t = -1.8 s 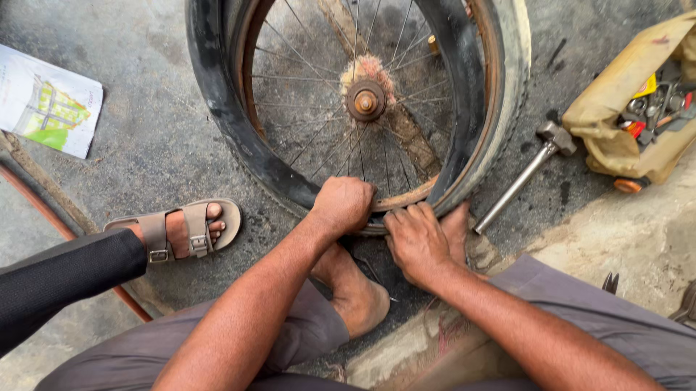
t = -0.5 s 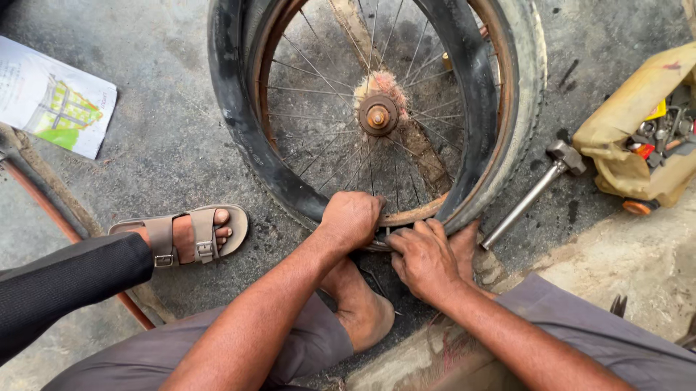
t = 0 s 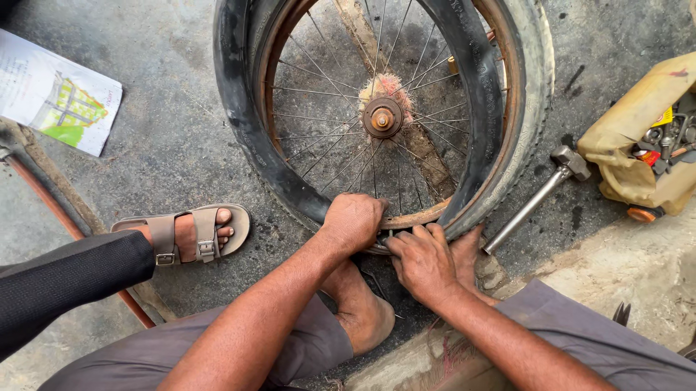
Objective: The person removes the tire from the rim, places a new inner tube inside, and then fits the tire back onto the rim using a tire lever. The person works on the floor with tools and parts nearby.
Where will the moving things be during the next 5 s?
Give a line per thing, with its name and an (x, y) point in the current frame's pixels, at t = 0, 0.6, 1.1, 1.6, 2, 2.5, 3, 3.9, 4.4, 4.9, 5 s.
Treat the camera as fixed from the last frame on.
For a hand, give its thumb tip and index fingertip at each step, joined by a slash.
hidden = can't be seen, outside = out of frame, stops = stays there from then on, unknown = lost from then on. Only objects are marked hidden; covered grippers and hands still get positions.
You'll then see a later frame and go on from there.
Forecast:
rusty spoked bicycle wheel with tire: (382, 117) (386, 116) (384, 119) (382, 119) (378, 118) (379, 115) (361, 110) (369, 106) (366, 108) (366, 112) (367, 113)
black rubber inner tube: (482, 96) (486, 91) (481, 92) (481, 95) (480, 89) (466, 43) (444, 22) (449, 31) (444, 30) (444, 41) (445, 38)
left hand: (373, 227)/(377, 213) (376, 226)/(379, 213) (376, 218)/(378, 212) (376, 223)/(378, 214) (373, 226)/(373, 220) (381, 253)/(385, 213) (357, 257)/(359, 220) (375, 242)/(374, 216) (376, 245)/(371, 212) stops
right hand: (396, 257)/(391, 245) (398, 254)/(393, 244) (396, 249)/(390, 238) (397, 249)/(394, 239) (398, 242)/(397, 215) (407, 243)/(406, 223) (415, 250)/(407, 218) (397, 236)/(386, 193) (391, 200)/(390, 187) (369, 200)/(372, 194) (375, 192)/(374, 183)

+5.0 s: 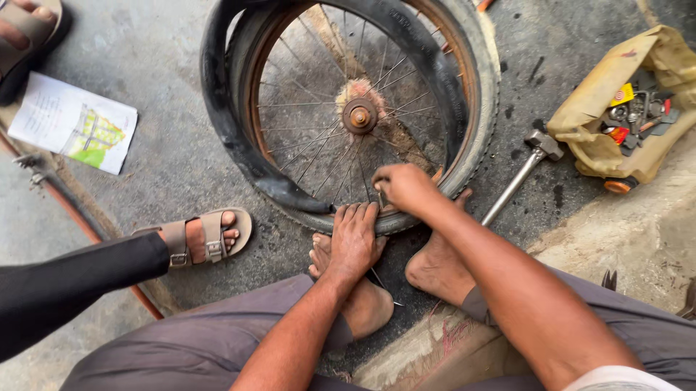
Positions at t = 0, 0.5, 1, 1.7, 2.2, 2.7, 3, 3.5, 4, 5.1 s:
black rubber inner tube: (416, 43) (410, 40) (414, 25) (407, 34) (409, 38) (406, 36) (407, 37) (402, 27) (406, 34) (405, 23)
left hand: (384, 237)/(377, 201) (388, 249)/(386, 204) (389, 236)/(373, 203) (391, 232)/(368, 203) (397, 227)/(368, 197) (395, 227)/(370, 200) (395, 227)/(370, 200) (394, 227)/(370, 199) (379, 199)/(362, 187) (366, 196)/(359, 184)
right hand: (375, 184)/(375, 177) (500, 168)/(505, 153) (532, 113)/(533, 117) (371, 188)/(371, 188) (370, 191)/(374, 190) (376, 188)/(372, 192) (368, 188)/(375, 184) (371, 189)/(375, 182) (381, 193)/(375, 171) (383, 202)/(385, 173)

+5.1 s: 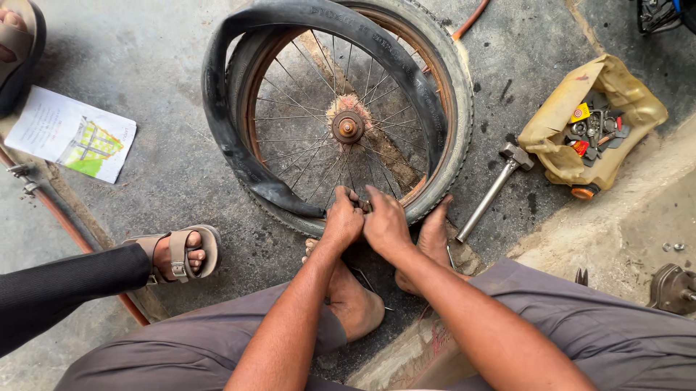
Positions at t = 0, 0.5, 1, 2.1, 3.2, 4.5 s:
black rubber inner tube: (389, 54) (388, 54) (391, 56) (395, 61) (403, 64) (404, 66)
left hand: (357, 209)/(350, 198) (356, 208)/(350, 199) (355, 206)/(351, 199) (357, 214)/(365, 200) (372, 205)/(369, 195) (372, 210)/(365, 197)
right hand: (373, 213)/(375, 186) (380, 209)/(380, 182) (369, 211)/(369, 182) (385, 221)/(380, 200) (382, 209)/(382, 191) (385, 206)/(383, 193)

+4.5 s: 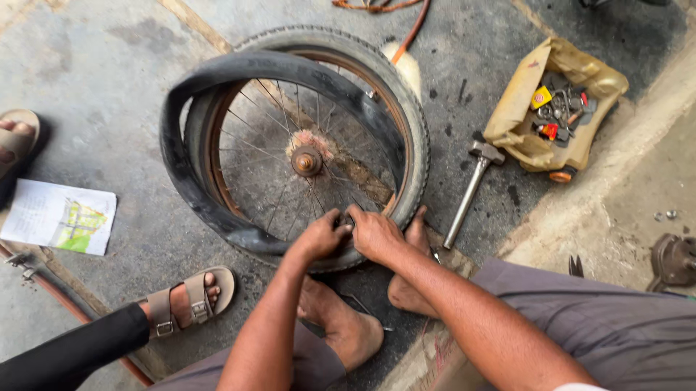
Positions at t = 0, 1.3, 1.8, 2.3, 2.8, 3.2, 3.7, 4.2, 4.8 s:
left hand: (347, 232)/(340, 221) (348, 231)/(345, 223) (347, 231)/(344, 224) (351, 228)/(340, 219) (352, 231)/(346, 225) (349, 236)/(350, 231) (348, 229)/(342, 222) stops
right hand: (356, 227)/(353, 215) (357, 226)/(350, 202) stops

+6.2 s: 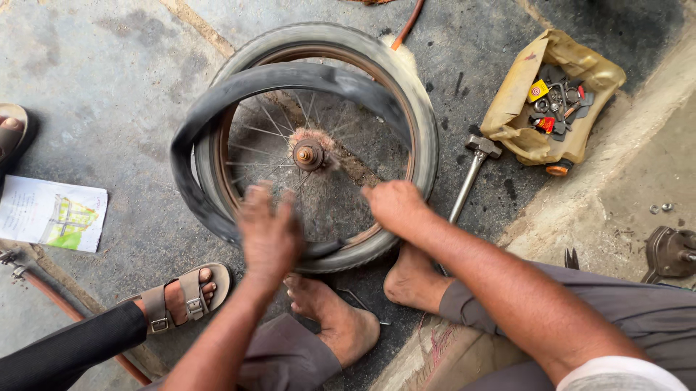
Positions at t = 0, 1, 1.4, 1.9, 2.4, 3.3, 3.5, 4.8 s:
rusty spoked bicycle wheel with tire: (308, 153) (300, 161) (305, 160) (304, 166) (311, 162) (315, 161) (314, 158) (322, 158)
black rubber inner tube: (307, 76) (203, 129) (204, 130) (213, 140) (232, 140) (205, 154) (206, 157) (258, 225)
left hand: (292, 221)/(287, 195) (320, 272)/(318, 239) (317, 273)/(320, 237) (328, 279)/(322, 265) (242, 222)/(235, 189) (280, 262)/(284, 230) (280, 259)/(285, 241) (295, 257)/(300, 224)
right hand: (377, 201)/(369, 190) (357, 253)/(350, 235) (366, 259)/(352, 236) (367, 269)/(356, 248) (364, 247)/(355, 225) (346, 272)/(342, 239) (348, 270)/(348, 250) (376, 234)/(370, 221)

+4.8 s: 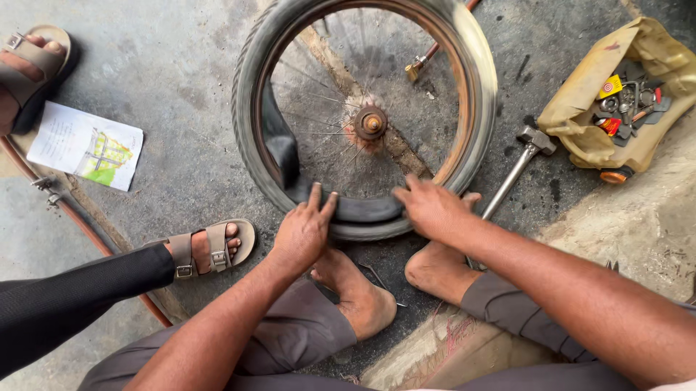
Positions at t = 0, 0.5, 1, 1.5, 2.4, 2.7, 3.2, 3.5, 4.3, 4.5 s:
rusty spoked bicycle wheel with tire: (370, 122) (365, 121) (361, 127) (357, 125) (368, 129) (372, 124) (362, 135) stops
black rubber inner tube: (293, 181) (317, 194) (276, 169) (278, 168) (285, 176) (301, 186) (363, 216) hidden hidden hidden
left hand: (327, 220)/(336, 188) (344, 231)/(349, 201) (348, 228)/(345, 231) (393, 241)/(390, 218) (392, 239)/(390, 221) (396, 242)/(393, 201) (330, 236)/(333, 213) (333, 231)/(334, 220) (307, 225)/(311, 212) (307, 226)/(313, 215)
right hand: (410, 210)/(406, 196) (413, 237)/(408, 201) (420, 227)/(418, 215) (434, 206)/(416, 186) (444, 196)/(450, 190) (467, 176)/(458, 157) (406, 244)/(394, 197) (407, 240)/(395, 208) (370, 251)/(363, 215) (367, 251)/(358, 218)

